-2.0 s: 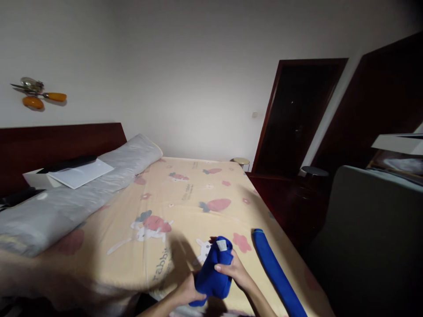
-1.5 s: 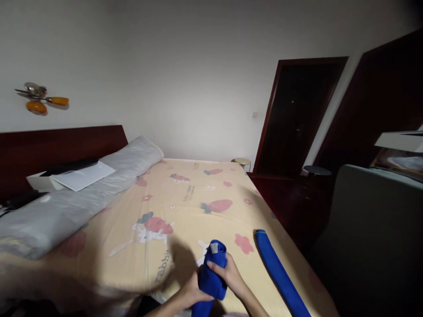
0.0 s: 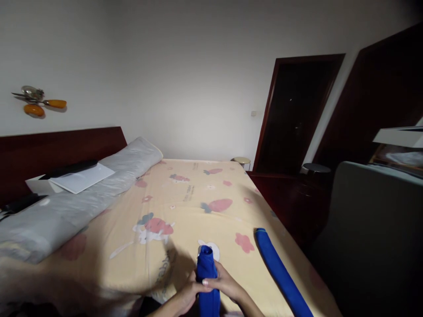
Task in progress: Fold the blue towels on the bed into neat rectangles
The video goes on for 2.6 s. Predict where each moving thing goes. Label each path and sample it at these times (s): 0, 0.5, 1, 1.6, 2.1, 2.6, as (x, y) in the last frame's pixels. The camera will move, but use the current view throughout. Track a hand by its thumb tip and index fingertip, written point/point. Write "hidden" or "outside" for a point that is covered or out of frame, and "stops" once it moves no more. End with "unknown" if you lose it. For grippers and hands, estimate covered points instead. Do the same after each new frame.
rolled dark blue towel: (208, 281) (207, 284) (207, 286) (207, 284) (214, 275) (246, 255)
left hand: (211, 288)/(213, 271) (213, 298)/(215, 280) (213, 298)/(215, 280) unknown
right hand: (205, 284)/(199, 262) (201, 285)/(199, 275) (199, 282)/(200, 271) (199, 275)/(201, 266) (209, 262)/(210, 257) (246, 231)/(253, 238)

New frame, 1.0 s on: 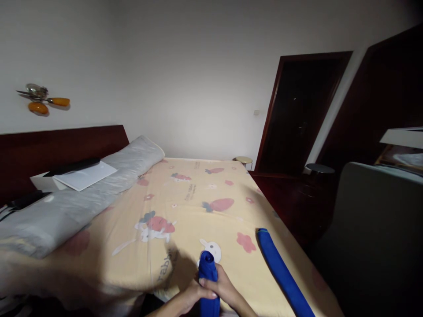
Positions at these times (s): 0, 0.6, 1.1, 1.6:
rolled dark blue towel: (209, 285) (209, 283) (216, 274) (249, 255)
right hand: (201, 281)/(202, 270) (201, 274)/(203, 265) (212, 261)/(212, 256) (249, 231)/(256, 238)

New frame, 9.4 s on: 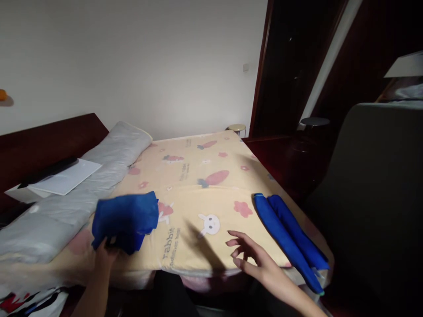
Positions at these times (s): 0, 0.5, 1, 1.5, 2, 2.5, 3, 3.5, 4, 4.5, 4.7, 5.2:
lighter blue towel: hidden hidden (121, 222) (121, 222) (119, 222) (148, 210) (209, 251) (207, 250) (208, 251) (208, 254) (210, 253) (217, 271)
right hand: (234, 256)/(228, 233) (234, 251)/(228, 239) (238, 247)/(231, 243) (238, 249)/(232, 247) (237, 250)/(231, 248) (231, 253)/(227, 253) (227, 260)/(226, 234) (239, 238)/(238, 240) (215, 276)/(220, 276) (227, 272)/(224, 274) (228, 267)/(227, 271) (227, 263)/(228, 266)

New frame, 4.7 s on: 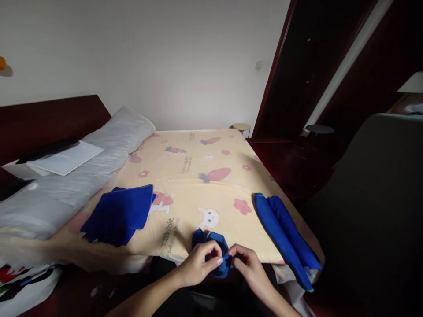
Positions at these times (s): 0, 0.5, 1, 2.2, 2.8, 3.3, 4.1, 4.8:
lighter blue towel: (213, 244) (220, 262) (224, 284) (219, 236) (208, 233) (214, 230) (209, 222) (209, 220)
left hand: (223, 258)/(221, 261) (222, 250)/(217, 253) (224, 283)/(223, 267) (162, 205)/(167, 205) (165, 212)/(169, 213) (168, 221)/(173, 217) (146, 206)/(146, 204) (141, 203)/(143, 206)
right hand: (230, 259)/(229, 262) (230, 255)/(230, 258) (234, 280)/(228, 267) (256, 238)/(255, 246) (264, 230)/(259, 225) (273, 225)/(270, 219) (271, 222)/(274, 225) (270, 220)/(274, 230)

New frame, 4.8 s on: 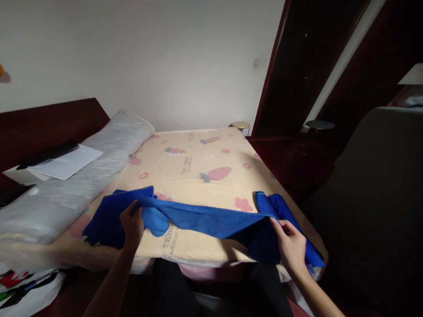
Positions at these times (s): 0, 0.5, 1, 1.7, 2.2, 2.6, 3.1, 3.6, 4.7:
lighter blue towel: (210, 221) (209, 223) (209, 223) (209, 223) (209, 224) (209, 224) (209, 224) (209, 223) (211, 261)
right hand: (272, 218)/(276, 229) (271, 218)/(276, 230) (271, 219)/(277, 230) (270, 219)/(275, 230) (269, 219)/(275, 231) (269, 219)/(275, 231) (268, 219)/(274, 231) (268, 219)/(274, 231) (278, 240)/(280, 239)

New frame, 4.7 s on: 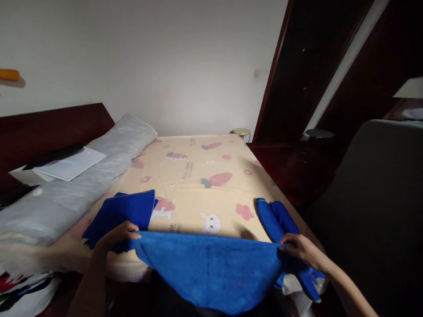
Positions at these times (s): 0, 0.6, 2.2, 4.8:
lighter blue towel: (211, 267) (208, 229) stops
left hand: (140, 236)/(133, 238) (145, 197)/(142, 197) (142, 249)/(139, 250) (140, 240)/(139, 248)
right hand: (279, 247)/(280, 246) (268, 205)/(269, 207) (266, 253)/(266, 257) (272, 252)/(270, 250)

